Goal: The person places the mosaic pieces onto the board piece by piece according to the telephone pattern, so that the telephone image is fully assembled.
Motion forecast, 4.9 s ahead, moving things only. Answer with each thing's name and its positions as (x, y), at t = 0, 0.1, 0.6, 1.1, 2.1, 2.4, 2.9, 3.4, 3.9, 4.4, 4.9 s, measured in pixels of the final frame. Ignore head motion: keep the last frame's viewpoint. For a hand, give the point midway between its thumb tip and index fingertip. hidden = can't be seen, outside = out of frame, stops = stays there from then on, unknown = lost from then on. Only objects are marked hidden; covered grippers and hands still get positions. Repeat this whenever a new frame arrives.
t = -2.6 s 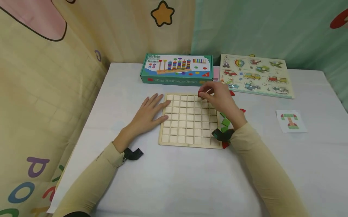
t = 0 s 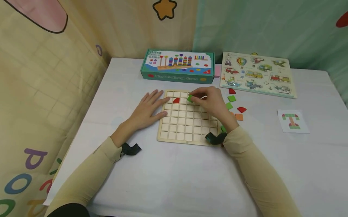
green square tile: (190, 98) (186, 101) (176, 106) stops
green square tile: (232, 98) (232, 98) (232, 98) (232, 98) (232, 98) (232, 98) (232, 98) (230, 98) (219, 93) (193, 100) (185, 99)
right hand: (191, 96) (185, 98) (175, 104) (174, 107) (174, 108) (181, 103) (223, 86) (230, 98) (220, 91) (193, 95) (185, 98)

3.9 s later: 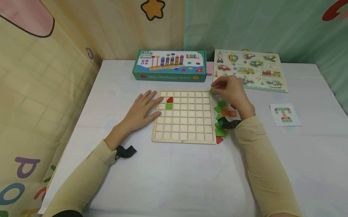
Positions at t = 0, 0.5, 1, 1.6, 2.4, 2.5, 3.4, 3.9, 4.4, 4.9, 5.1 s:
green square tile: (212, 90) (186, 98) (178, 99) stops
red quarter-circle tile: (225, 89) (225, 89) (225, 89) (225, 89) (225, 89) (225, 89) (222, 90) (219, 94) (201, 100) (198, 100) (198, 100)
right hand: (213, 89) (186, 94) (179, 97) (175, 101) (189, 92) (195, 89) (221, 89) (217, 94) (200, 98) (195, 98) (195, 99)

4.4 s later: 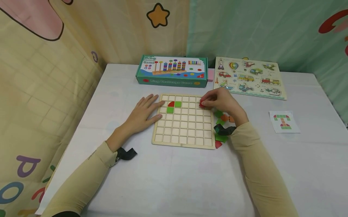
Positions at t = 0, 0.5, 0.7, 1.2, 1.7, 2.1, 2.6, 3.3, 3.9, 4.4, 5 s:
green square tile: (222, 109) (222, 109) (222, 109) (222, 109) (222, 109) (222, 110) (222, 109) (200, 111) stops
right hand: (201, 102) (197, 103) (196, 103) (195, 104) (214, 104) (220, 109) (223, 109) (201, 108) (200, 110) (217, 111) (215, 114)

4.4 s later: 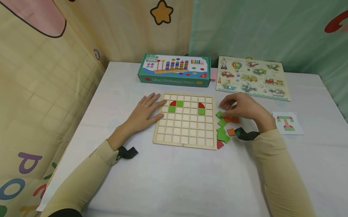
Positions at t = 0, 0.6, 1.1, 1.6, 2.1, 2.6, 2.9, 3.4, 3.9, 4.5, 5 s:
green square tile: (220, 115) (219, 114) (217, 108) (189, 102) stops
red quarter-circle tile: (239, 112) (239, 112) (239, 112) (239, 112) (239, 112) (239, 112) (239, 112) (237, 111) (234, 111) (197, 122) (193, 124)
right hand: (219, 111) (218, 114) (216, 107) (188, 99) (187, 103) (209, 107) (232, 110) (236, 113) (232, 111) (196, 120) (190, 124)

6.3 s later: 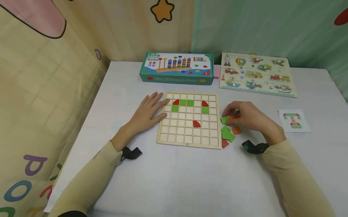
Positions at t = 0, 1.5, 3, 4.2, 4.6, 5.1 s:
green square tile: (224, 120) (197, 101) stops
orange square tile: (231, 118) hidden (231, 117) (190, 115) (188, 121) (189, 120)
right hand: (225, 120) (197, 99) (227, 111) (188, 114) (186, 119) (191, 120)

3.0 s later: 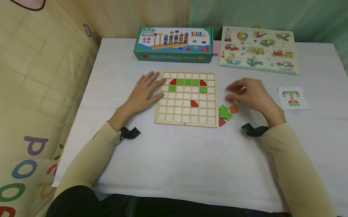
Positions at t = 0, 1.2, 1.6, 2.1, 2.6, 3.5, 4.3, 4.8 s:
orange square tile: (230, 99) (188, 98) (186, 103) stops
right hand: (226, 92) (186, 96) (183, 101) (189, 102) (185, 102) (189, 104) (188, 103) (236, 96)

